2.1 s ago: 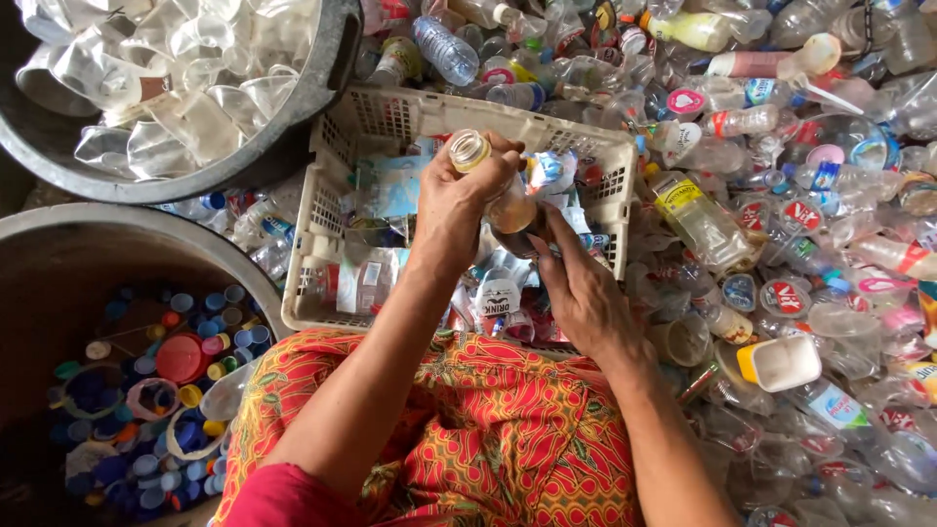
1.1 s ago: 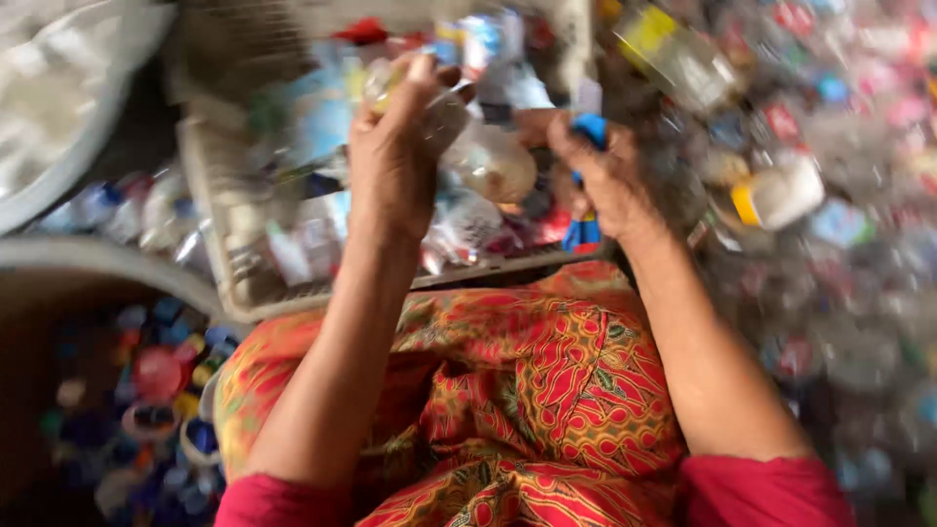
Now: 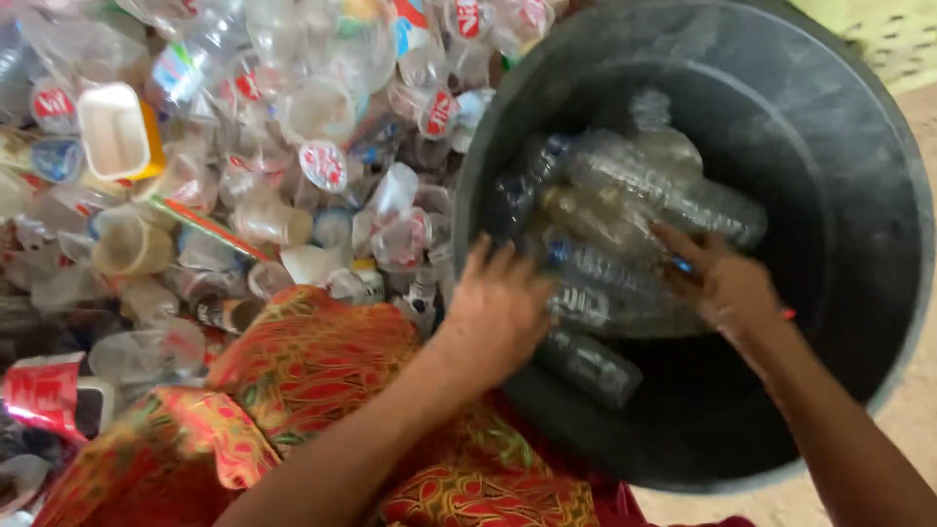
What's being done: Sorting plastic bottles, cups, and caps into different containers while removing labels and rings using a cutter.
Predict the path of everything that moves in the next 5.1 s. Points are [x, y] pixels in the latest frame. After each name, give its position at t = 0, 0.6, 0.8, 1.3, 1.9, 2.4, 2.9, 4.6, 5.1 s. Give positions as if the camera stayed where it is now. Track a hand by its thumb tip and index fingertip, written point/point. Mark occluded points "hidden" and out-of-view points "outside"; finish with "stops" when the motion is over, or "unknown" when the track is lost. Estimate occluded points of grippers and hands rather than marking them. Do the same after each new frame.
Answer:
blue box cutter: [685, 266] [715, 276] [597, 47] [478, 94] [481, 151] [222, 262] [19, 244] outside outside
clear bottle with pale blue neck: hidden hidden hidden hidden hidden [284, 218] [214, 288] outside outside
white, orange and green bottle label: hidden hidden hidden hidden hidden [83, 349] outside hidden outside
left hand: [547, 317]/[550, 278] [330, 268]/[322, 232] [196, 282]/[206, 260] [182, 344]/[191, 323] [167, 385]/[192, 361] outside/[59, 263] [133, 375]/outside outside outside
right hand: [667, 280]/[661, 229] [735, 305]/[742, 309] [551, 62]/[570, 77] [475, 109]/[492, 114] [452, 128]/[469, 130] [201, 351]/[194, 292] outside/[91, 265] outside unknown

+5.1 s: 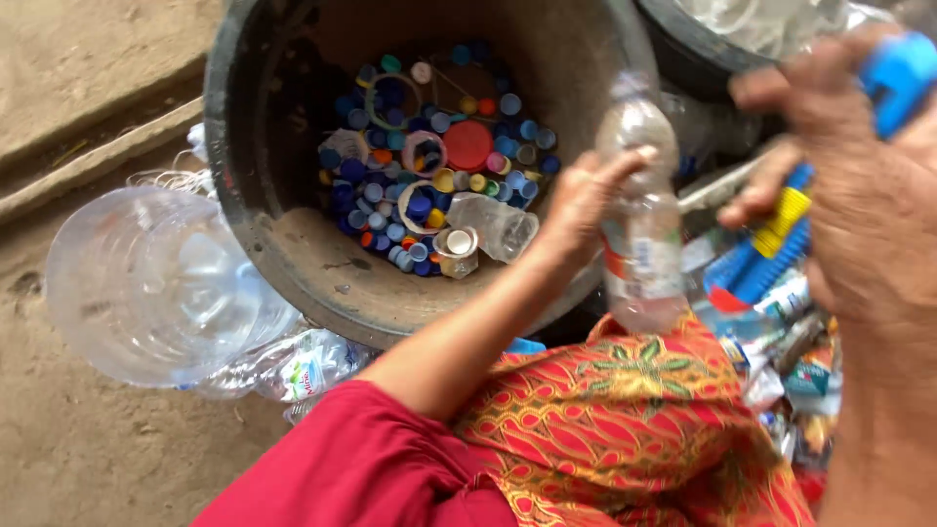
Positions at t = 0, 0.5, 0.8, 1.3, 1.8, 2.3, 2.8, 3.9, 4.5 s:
blue box cutter: [827, 168] [640, 229] [648, 263] [646, 202] [804, 270] [910, 344] outside outside outside
clear bottle with pale blue neck: [640, 212] [585, 147] [512, 140] [527, 172] [464, 116] [577, 121] [822, 507] outside hidden
white, orange and green bottle label: [643, 263] [611, 231] [560, 191] [544, 221] [683, 232] [901, 277] outside hidden hidden
left hand: [640, 158]/[636, 162] [601, 138]/[595, 116] [505, 100]/[506, 85] [471, 88]/[505, 83] [436, 58]/[448, 58] [683, 85]/[681, 68] outside outside outside
right hand: [819, 62]/[831, 57] [635, 248]/[658, 235] [642, 273]/[655, 278] [606, 192]/[619, 193] [771, 270]/[772, 245] [912, 350]/[918, 329] outside outside outside

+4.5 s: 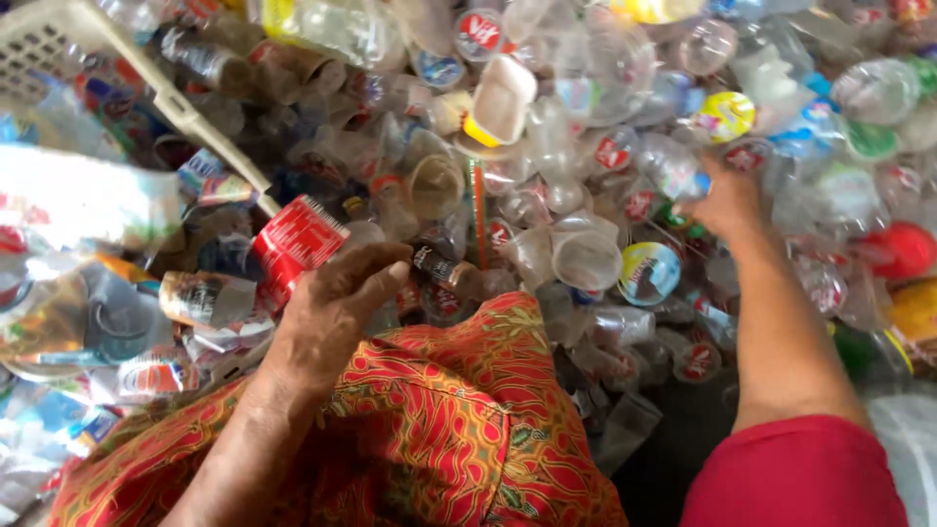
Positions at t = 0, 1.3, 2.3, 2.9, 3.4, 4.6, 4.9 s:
blue box cutter: [701, 184] outside outside outside [365, 209] outside [733, 456]
small ribbed mineral water bottle: [666, 164] outside outside outside outside outside outside
Le Minerale bottle label: [669, 167] outside outside outside [180, 240] hidden hidden
left hand: [398, 277]/[407, 258] outside outside unknown
right hand: [684, 213]/[699, 156] outside outside outside [307, 191]/[326, 197] outside/[848, 500] [722, 476]/[735, 438]

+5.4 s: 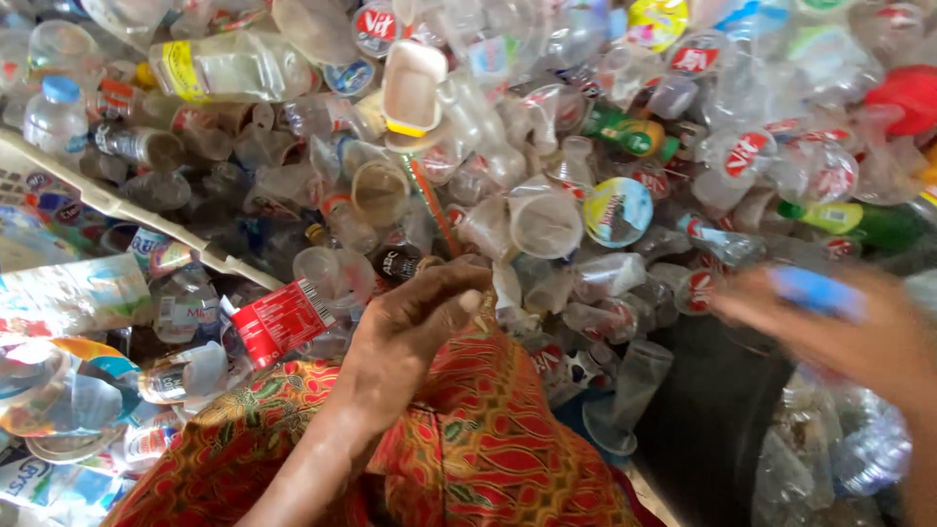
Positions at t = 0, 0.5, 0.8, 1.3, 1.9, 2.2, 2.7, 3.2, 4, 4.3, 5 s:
blue box cutter: [817, 293] [589, 218] [377, 251] [536, 186] [589, 188] [805, 306] outside [778, 460] [251, 431] outside [601, 254]
crumpled clear plastic cup: [545, 222] [511, 239] [291, 352] [222, 371] [298, 338] [296, 331] [815, 462] [789, 491] outside outside hidden
cloudy bottle with blue neck ring: [480, 129] [480, 129] [480, 129] [480, 129] [533, 163] [769, 243] outside [891, 405] hidden hidden hidden
left hand: [475, 304]/[489, 279] [403, 297]/[412, 263] [260, 380]/[254, 292] [196, 384]/[203, 357] [265, 352]/[272, 312] [258, 341]/[272, 298] [750, 434]/[768, 365] [789, 479]/[713, 377] outside/[33, 523] outside unknown
right hand: [745, 316]/[727, 310] [539, 216]/[547, 197] [328, 293]/[322, 260] [509, 185]/[501, 171] [562, 167]/[557, 164] [798, 277]/[771, 244] outside [765, 478]/[796, 423] [212, 449]/[225, 437] outside [551, 262]/[559, 246]

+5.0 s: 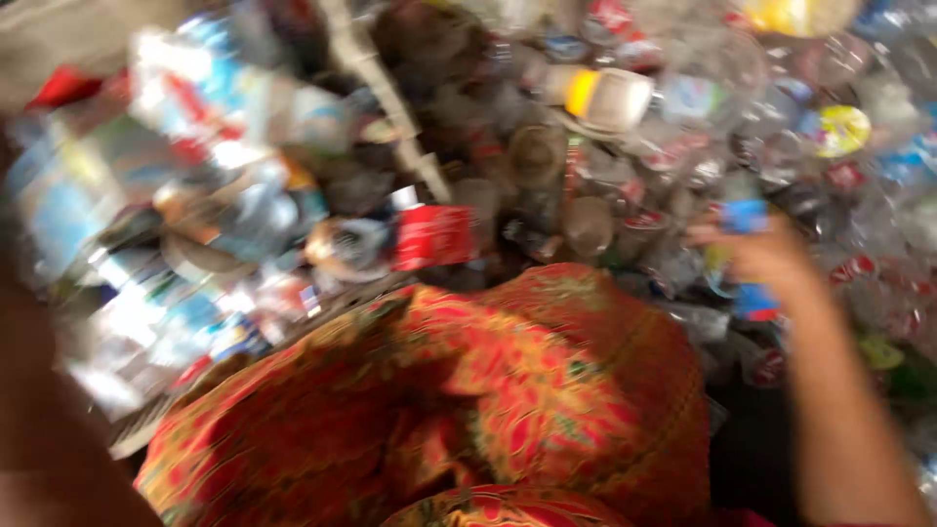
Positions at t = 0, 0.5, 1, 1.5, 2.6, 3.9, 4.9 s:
blue box cutter: [748, 242] [693, 201] [470, 251] outside [690, 193] [540, 127] [548, 258]
stained clear plastic cup: [589, 225] [662, 148] [365, 226] outside hidden hidden hidden
round translucent plastic cup: hidden hidden hidden hidden [643, 179] [449, 282] [427, 296]
brownish plastic cup: [536, 157] [536, 157] [536, 157] [536, 157] [536, 157] [524, 134] [436, 249]
right hand: [694, 236]/[702, 225] [711, 146]/[701, 140] [423, 318]/[394, 212] outside [659, 186]/[661, 181] [536, 141]/[546, 118] [541, 252]/[534, 255]

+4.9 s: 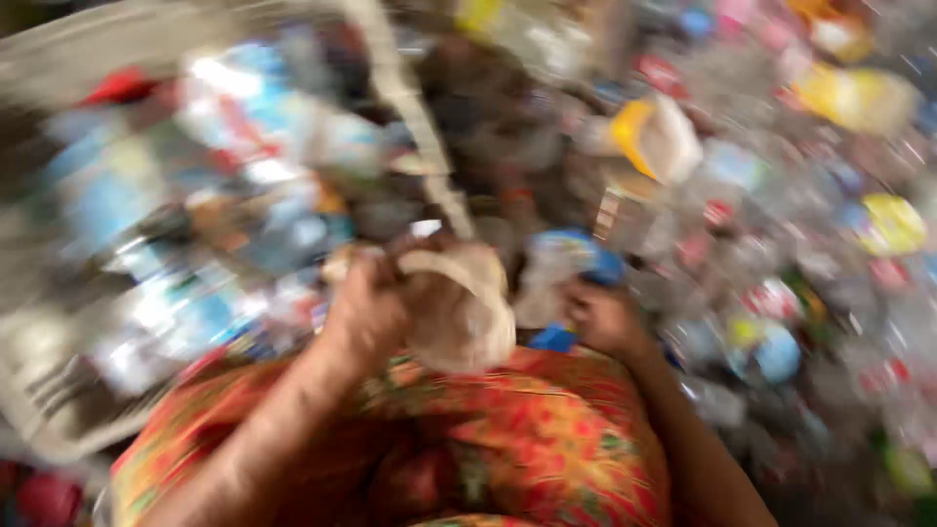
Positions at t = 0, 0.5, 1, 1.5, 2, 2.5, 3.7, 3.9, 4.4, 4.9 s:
blue box cutter: [583, 297] [563, 206] outside outside outside outside outside outside [175, 473] [186, 465]
round translucent plastic cup: [454, 315] [20, 39] [20, 39] [20, 39] [20, 39] hidden hidden hidden hidden hidden
brownish plastic cup: [471, 271] outside outside outside outside outside outside hidden hidden hidden
plastic cup with blue printed lid: [556, 275] [505, 203] outside outside outside outside outside [146, 518] [156, 478] [179, 474]
left hand: [437, 286]/[454, 252] outside outside outside outside outside outside/[148, 517] [102, 524]/[158, 507] [165, 483]/[189, 494] [151, 482]/[196, 464]
right hand: [577, 290]/[569, 292] [532, 197]/[526, 170] outside outside outside outside outside outside/[100, 485] [193, 480]/[139, 430] [196, 484]/[154, 432]

